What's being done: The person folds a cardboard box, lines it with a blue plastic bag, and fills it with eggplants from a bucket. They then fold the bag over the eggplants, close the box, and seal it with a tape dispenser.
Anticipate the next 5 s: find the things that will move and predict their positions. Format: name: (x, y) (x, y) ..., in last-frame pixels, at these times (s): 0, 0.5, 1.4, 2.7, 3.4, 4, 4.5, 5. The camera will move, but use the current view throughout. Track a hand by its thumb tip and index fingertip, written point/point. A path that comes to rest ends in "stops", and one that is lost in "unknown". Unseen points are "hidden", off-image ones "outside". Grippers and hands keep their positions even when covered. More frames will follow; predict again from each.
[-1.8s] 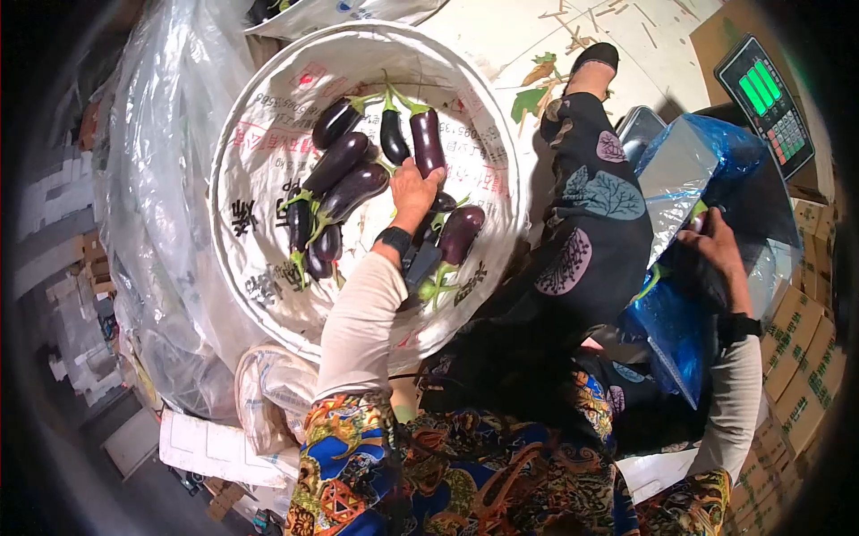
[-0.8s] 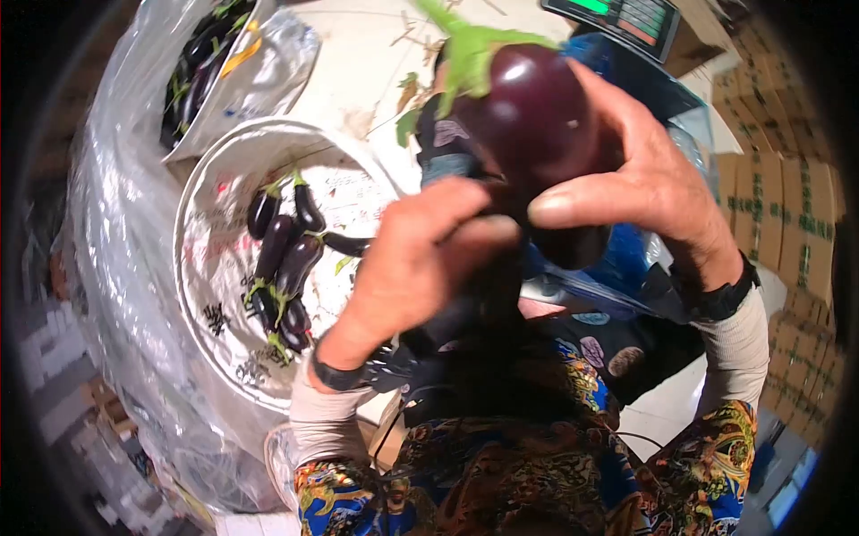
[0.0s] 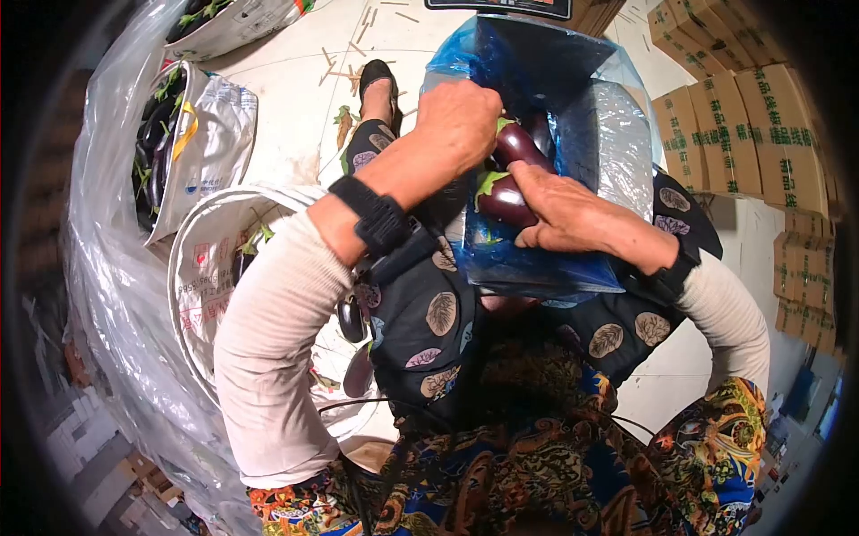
glossy purple eggplant: (510, 201) (498, 207) (485, 217) (503, 228) stops
reddish-purple eggplant: (521, 150) (534, 165) (528, 167) (486, 196) hidden hidden hidden hidden
large fat dark eggplant: hidden hidden hidden hidden (282, 314) (296, 310) (288, 299) (321, 251)
left hand: (482, 128)/(479, 117) (496, 154)/(499, 148) (516, 106)/(520, 95) (313, 210)/(320, 201) (293, 343)/(284, 339) (310, 329)/(292, 338) (298, 340)/(299, 323) (288, 306)/(242, 241)
right hand: (526, 241)/(519, 178) (505, 242)/(502, 191) (491, 239)/(492, 214) (479, 214)/(502, 157) (555, 235)/(540, 204) (543, 231)/(529, 201) (495, 199)/(496, 191) (410, 177)/(405, 193)

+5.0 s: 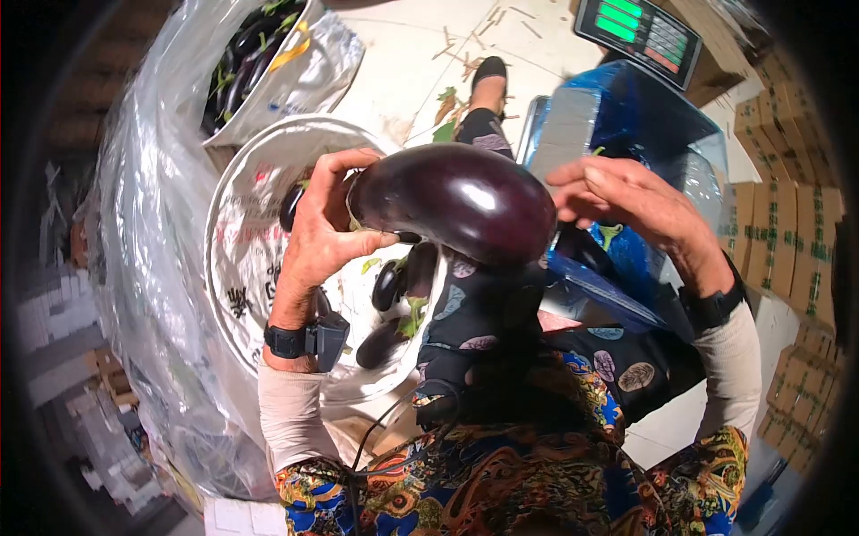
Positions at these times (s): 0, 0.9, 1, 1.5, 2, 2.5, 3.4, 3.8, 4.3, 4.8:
large fat dark eggplant: (454, 201) (611, 236) (610, 236) (607, 233) (607, 233) (607, 233) (607, 233) (607, 233) (607, 233) (615, 245)
purple eggplant with straight stem: (381, 343) (381, 343) (381, 343) (381, 343) (387, 333) (264, 275) (341, 290) (358, 311) stops
left hand: (400, 240)/(375, 156) (466, 155)/(463, 147) (418, 178)/(418, 171) (326, 302)/(328, 297) (391, 349)/(383, 319) (257, 292)/(259, 259) (350, 295)/(362, 287) (359, 324)/(368, 302) (340, 299)/(330, 294) (370, 315)/(357, 314)
right hand: (586, 169)/(554, 181) (614, 200)/(621, 207) (614, 205)/(620, 211) (611, 230)/(622, 195) (614, 233)/(626, 202) (653, 206)/(657, 190) (610, 197)/(615, 179) (614, 201)/(616, 179) (617, 202)/(628, 175) (615, 202)/(631, 188)

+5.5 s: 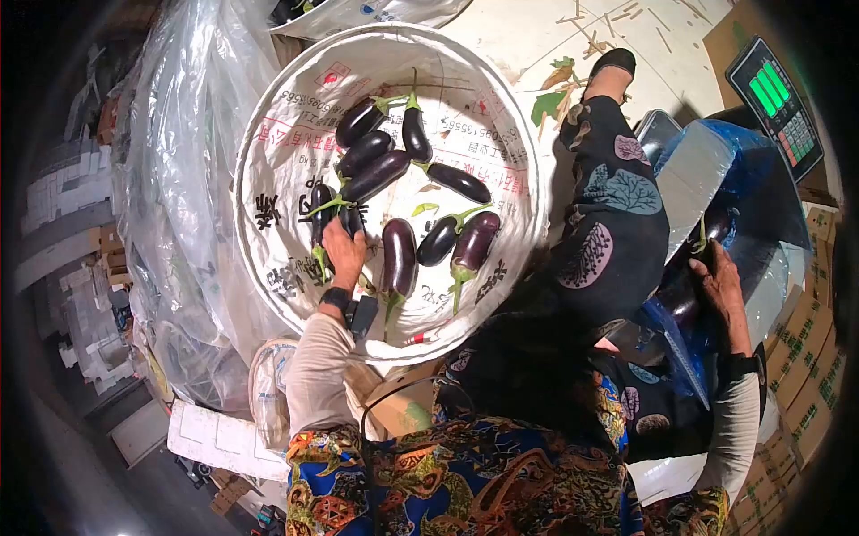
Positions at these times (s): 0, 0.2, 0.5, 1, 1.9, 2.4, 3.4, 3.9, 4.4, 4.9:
large fat dark eggplant: (685, 284) (685, 284) (685, 284) (685, 284) (678, 296) (682, 296) (687, 298) (706, 289) stops
long dark eggplant with long stem: (374, 177) (374, 177) (385, 175) (393, 161) (730, 231) (710, 227) stops
left hand: (358, 234)/(339, 217) (356, 212)/(339, 192) (367, 201)/(353, 183) (379, 193)/(400, 196) (738, 270)/(720, 277) (699, 273)/(702, 230) (720, 271)/(721, 244) (692, 244)/(697, 223) (678, 313)/(695, 299) (662, 289)/(668, 280)
right hand: (694, 259)/(711, 241) (700, 261)/(716, 243) (699, 264)/(713, 246) (727, 273)/(734, 262) (707, 258)/(712, 242) (712, 265)/(718, 255) (715, 280)/(715, 263) (687, 322)/(679, 298) (684, 322)/(681, 314) (686, 332)/(680, 307)

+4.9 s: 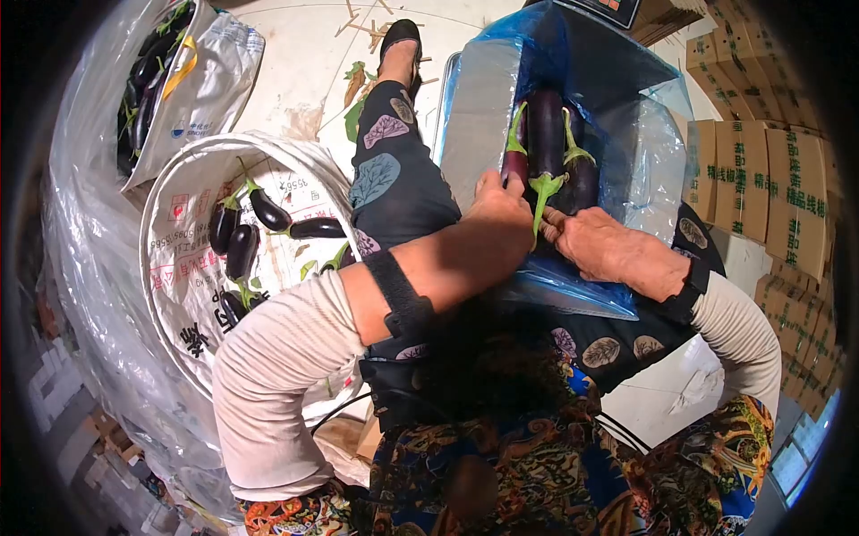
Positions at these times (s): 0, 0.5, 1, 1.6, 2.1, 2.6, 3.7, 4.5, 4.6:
large fat dark eggplant: (580, 188) (580, 182) (570, 200) (557, 221) stops
long dark eggplant with long stem: (545, 135) (545, 135) (543, 141) (558, 130) hidden hidden (613, 185) (601, 215) (600, 216)
plump dark eggplant with curved stem: (223, 226) (223, 226) (223, 226) (223, 226) (223, 226) (222, 227) (180, 225) (550, 114) (554, 119)
left hand: (511, 229)/(516, 215) (519, 232)/(522, 220) (545, 256)/(544, 245) (278, 294)/(278, 289) (256, 324)/(249, 324) (226, 247)/(210, 249) (160, 252)/(156, 209) (580, 116)/(575, 89) (577, 132)/(555, 92)
right hand: (574, 250)/(553, 229) (573, 235)/(567, 222) (555, 173)/(539, 98) (540, 129)/(562, 98) (559, 122)/(581, 95) (552, 120)/(571, 103) (620, 154)/(599, 157) (616, 188)/(603, 177) (614, 196)/(599, 184)

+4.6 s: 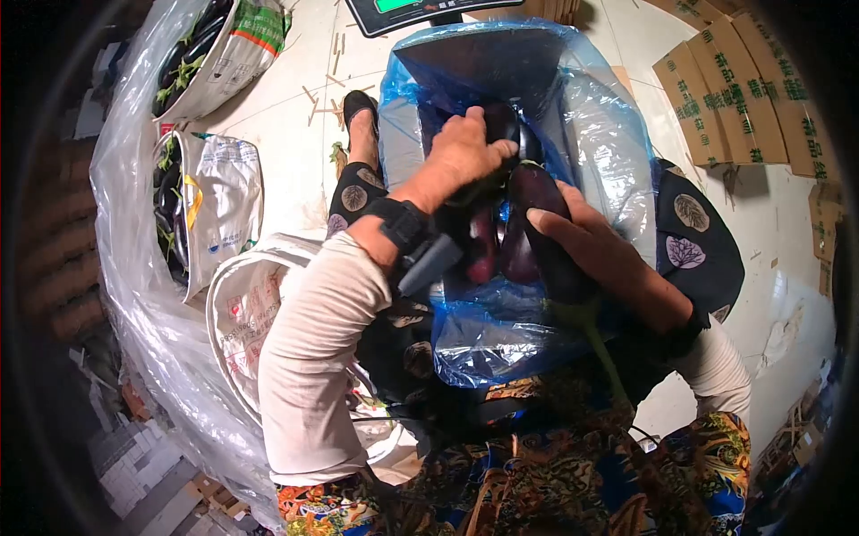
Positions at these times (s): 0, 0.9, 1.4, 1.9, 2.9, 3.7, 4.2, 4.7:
large fat dark eggplant: (521, 251) (521, 251) (521, 251) (526, 241) (540, 225) (536, 218) (531, 229) (526, 240)
long dark eggplant with long stem: (550, 233) (562, 216) (296, 204) hidden hidden hidden hidden (367, 332)
left hand: (510, 148)/(478, 115) (493, 130)/(458, 123) (306, 177)/(306, 161) (362, 326)/(349, 319) (500, 124)/(500, 126) (510, 145)/(450, 122) (527, 159)/(469, 123) (278, 322)/(275, 313)
right hand: (539, 217)/(539, 200) (563, 198)/(547, 176) (513, 211)/(491, 191) (541, 257)/(527, 228) (548, 257)/(536, 235) (539, 250)/(525, 230) (537, 242)/(537, 224) (498, 232)/(493, 204)

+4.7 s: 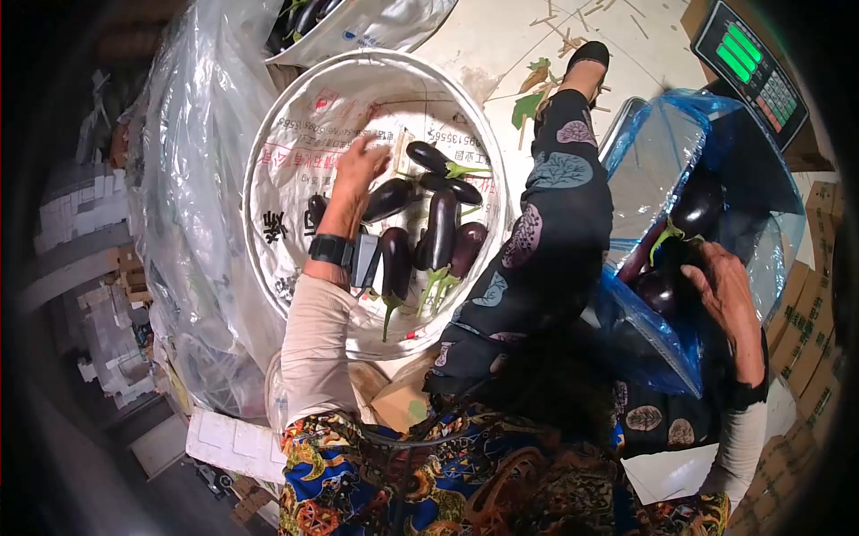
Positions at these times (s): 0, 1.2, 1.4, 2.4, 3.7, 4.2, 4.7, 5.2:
oval dark eggplant: (387, 200) (410, 234) (406, 220) stops
small dark eggplant: (358, 243) (358, 243) (358, 243) (360, 209) (708, 199) (709, 180) (692, 179) hidden
left hand: (388, 148)/(384, 137) (415, 240)/(397, 240) (395, 226)/(387, 227) (356, 226)/(351, 202) (725, 195)/(731, 162) (692, 196)/(711, 180) (682, 195)/(692, 182) (360, 195)/(361, 191)
right hand: (691, 268)/(699, 247) (703, 226)/(718, 196) (706, 228)/(719, 195) (704, 241)/(716, 206) (703, 283)/(706, 261) (689, 256)/(688, 220) (697, 265)/(693, 224) (692, 287)/(689, 253)

